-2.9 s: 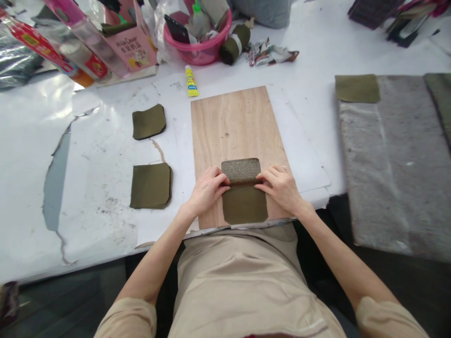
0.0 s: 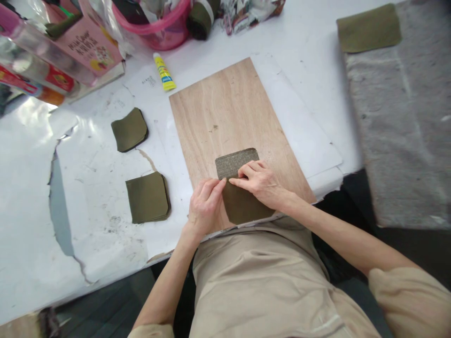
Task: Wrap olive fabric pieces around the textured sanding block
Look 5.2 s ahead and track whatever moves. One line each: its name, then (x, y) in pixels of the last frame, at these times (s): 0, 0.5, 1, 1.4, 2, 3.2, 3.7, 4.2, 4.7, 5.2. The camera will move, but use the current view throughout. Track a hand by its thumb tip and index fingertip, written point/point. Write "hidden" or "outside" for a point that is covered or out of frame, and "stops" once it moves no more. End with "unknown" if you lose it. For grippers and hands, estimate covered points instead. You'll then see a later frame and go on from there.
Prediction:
olive fabric piece: (247, 199) (248, 199) (249, 199) (249, 199) (249, 198) (250, 198) (249, 198) (247, 197) (248, 198) (213, 191)
left hand: (219, 192)/(228, 180) (225, 192)/(232, 180) (228, 193)/(237, 179) (230, 193)/(241, 178) (237, 191)/(248, 177) (241, 187)/(258, 173) (233, 192)/(243, 179) (217, 193)/(218, 190) (233, 189)/(234, 179) (180, 191)/(188, 190)
right hand: (238, 181)/(231, 182) (247, 178)/(241, 179) (250, 178)/(243, 178) (259, 176)/(251, 178) (263, 175)/(255, 175) (277, 171)/(265, 172) (270, 178)/(259, 173) (258, 179)/(257, 176) (256, 183)/(257, 186) (254, 177)/(256, 175)

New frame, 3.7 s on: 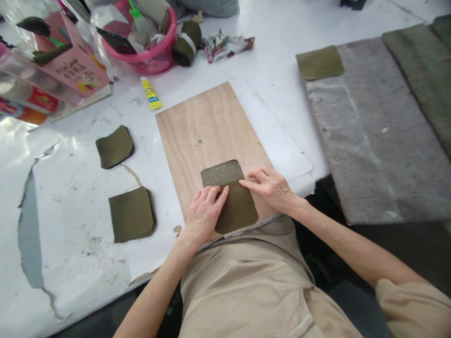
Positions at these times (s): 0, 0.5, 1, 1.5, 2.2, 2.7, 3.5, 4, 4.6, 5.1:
olive fabric piece: (234, 207) (232, 206) (233, 207) (198, 201) (140, 210) (131, 214) stops
left hand: (218, 201)/(226, 188) (202, 203)/(203, 201) (217, 199)/(218, 189) (163, 204)/(172, 203) (110, 220)/(108, 214) (170, 204)/(174, 199) (209, 195)/(213, 185) (210, 194)/(210, 193) (208, 193)/(210, 190) (204, 196)/(210, 192)
right hand: (252, 186)/(241, 182) (240, 188)/(239, 185) (237, 192)/(239, 195) (235, 186)/(239, 184) (234, 189)/(235, 185) (227, 188)/(225, 187) (225, 189)/(225, 193) (240, 185)/(244, 183) (224, 187)/(220, 187) (225, 188)/(219, 187)

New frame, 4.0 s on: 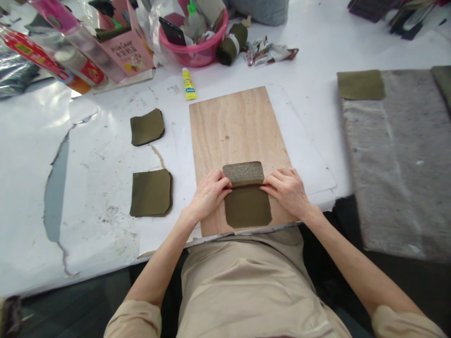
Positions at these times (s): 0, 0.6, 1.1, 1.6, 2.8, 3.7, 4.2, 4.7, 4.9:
left hand: (230, 189)/(229, 189) (229, 188)/(230, 186) (224, 190)/(229, 187) (222, 191)/(231, 187) (230, 194)/(239, 184) (233, 195)/(244, 184) (234, 195)/(248, 184) (235, 193)/(251, 184) (237, 193)/(253, 183)
right hand: (261, 187)/(264, 186) (245, 186)/(240, 185) (246, 186)/(239, 185) (246, 186)/(238, 185) (244, 186)/(237, 186) (256, 185)/(250, 184) (262, 184)/(255, 185) (266, 183)/(260, 184) (267, 183)/(261, 184)

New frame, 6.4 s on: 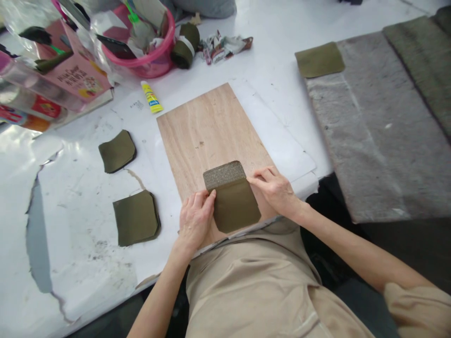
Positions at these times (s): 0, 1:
left hand: (210, 203)/(214, 193) (220, 197)/(219, 188)
right hand: (256, 183)/(248, 180) (242, 188)/(243, 190)

